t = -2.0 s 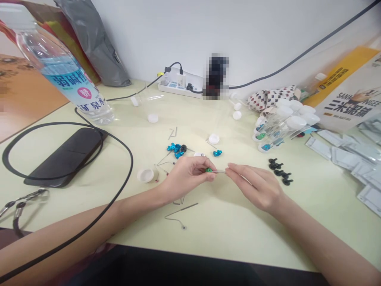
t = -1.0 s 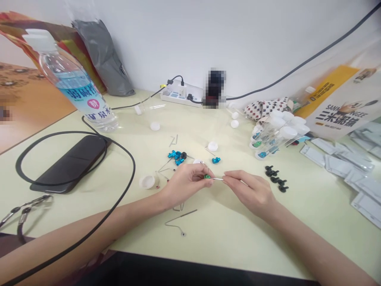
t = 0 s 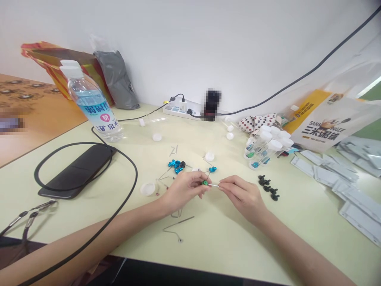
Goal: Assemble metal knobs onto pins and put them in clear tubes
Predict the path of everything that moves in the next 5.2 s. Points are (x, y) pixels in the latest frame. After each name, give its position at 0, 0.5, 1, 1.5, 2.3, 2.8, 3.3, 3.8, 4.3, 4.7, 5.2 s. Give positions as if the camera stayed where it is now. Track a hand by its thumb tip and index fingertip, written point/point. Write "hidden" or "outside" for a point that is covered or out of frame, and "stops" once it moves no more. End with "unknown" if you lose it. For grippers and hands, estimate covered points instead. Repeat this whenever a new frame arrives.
right hand: (225, 188)/(219, 189) (226, 189)/(220, 190) (225, 189)/(219, 192) (222, 191)/(218, 195) (228, 189)/(220, 181) (225, 193)/(220, 187) (223, 194)/(219, 194) (222, 192)/(218, 187) (222, 195)/(218, 192) stops

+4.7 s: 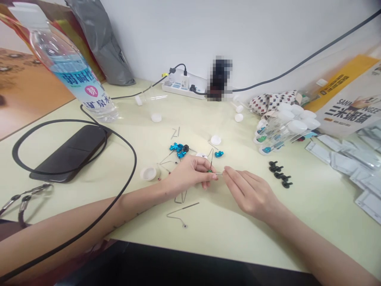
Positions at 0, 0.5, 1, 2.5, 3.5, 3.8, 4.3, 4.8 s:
left hand: (221, 178)/(217, 178) (220, 178)/(218, 177) (217, 180)/(218, 177) (218, 182)/(219, 181) (218, 173)/(219, 176) (217, 171)/(218, 172) (218, 169)/(216, 170) (219, 175)/(216, 175)
right hand: (231, 181)/(224, 177) (234, 181)/(226, 177) (234, 181)/(225, 176) (231, 185)/(224, 180) (229, 178)/(224, 176) (230, 175)/(229, 185) (227, 181)/(225, 165) (236, 184)/(225, 177)

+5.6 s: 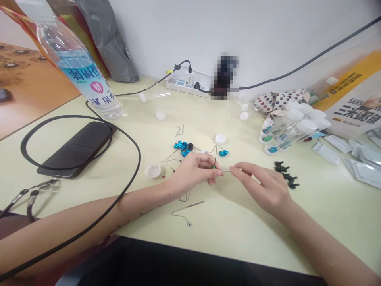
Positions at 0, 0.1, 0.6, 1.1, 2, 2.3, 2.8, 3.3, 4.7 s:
right hand: (242, 176)/(234, 172) (243, 178)/(236, 175) (242, 179)/(236, 175) (243, 178)/(236, 176) (244, 181)/(234, 176) (243, 178)/(232, 178) (235, 180)/(228, 168) (238, 180)/(227, 168) (240, 179)/(233, 175)

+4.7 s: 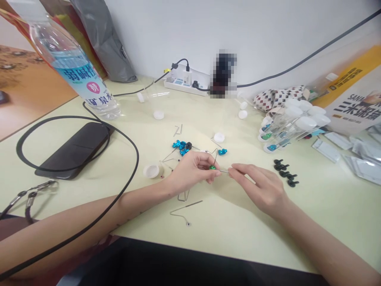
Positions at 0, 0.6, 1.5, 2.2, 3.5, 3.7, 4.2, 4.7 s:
green metal knob on bent pin: (213, 168) (212, 168) (212, 169) (212, 166) (212, 167) (214, 166) (216, 164) (216, 175)
right hand: (238, 178)/(232, 174) (230, 172)/(222, 169) (231, 172)/(229, 179) (237, 177)/(229, 175) (231, 177)/(221, 177) (233, 176)/(221, 175) (234, 171)/(225, 171) (237, 172)/(225, 171)

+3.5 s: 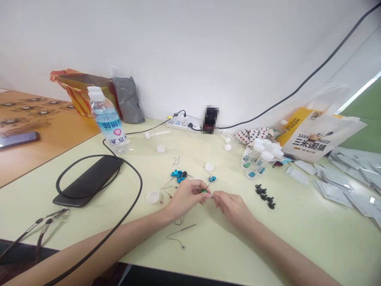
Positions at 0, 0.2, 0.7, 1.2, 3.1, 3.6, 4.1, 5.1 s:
green metal knob on bent pin: (205, 191) (206, 190) (207, 189) (208, 199) (204, 197) (204, 197) (203, 196) (202, 195)
small silver hex key: (211, 195) (212, 193) (213, 191) (215, 194) (210, 198) (210, 197) (211, 197) (217, 188)
right hand: (221, 201)/(213, 201) (222, 199)/(213, 199) (222, 195)/(216, 195) (225, 196)/(216, 196) (216, 199)/(212, 201) (216, 199)/(211, 201) (219, 197)/(214, 194) (223, 193)/(222, 196)

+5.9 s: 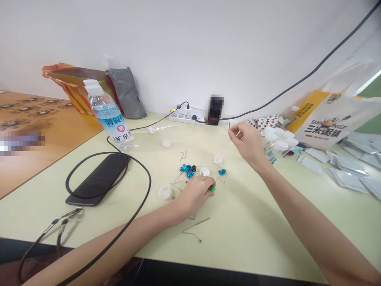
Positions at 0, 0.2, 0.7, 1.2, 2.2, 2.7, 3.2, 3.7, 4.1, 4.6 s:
green metal knob on bent pin: (213, 188) (213, 188) (215, 190) (214, 192) (215, 191) (215, 181) (208, 170) (213, 177) (213, 176) (218, 184)
small silver hex key: (229, 126) hidden hidden hidden hidden hidden (238, 162) stops
clear tube with white cap: (223, 147) (225, 147) (241, 162) (234, 164) (246, 160) (243, 155) stops
black metal knob: (271, 177) (271, 177) (271, 177) (271, 177) (271, 177) (271, 177) (270, 177) (238, 186) (228, 187) (231, 189)
left hand: (212, 191)/(215, 192) (212, 191)/(215, 193) (215, 194)/(216, 193) (214, 195)/(216, 195) (217, 194)/(219, 196) (216, 184)/(222, 185) (212, 174)/(212, 171) (213, 174)/(213, 175) (213, 177)/(213, 173) (219, 188)/(218, 182)
right hand: (232, 132)/(232, 135) (237, 134)/(236, 135) (266, 166)/(267, 169) (245, 175)/(244, 166) (248, 156)/(250, 151) (238, 160)/(241, 151) (274, 175)/(281, 179) (245, 182)/(245, 188) (230, 185)/(228, 188) (229, 191)/(225, 192)

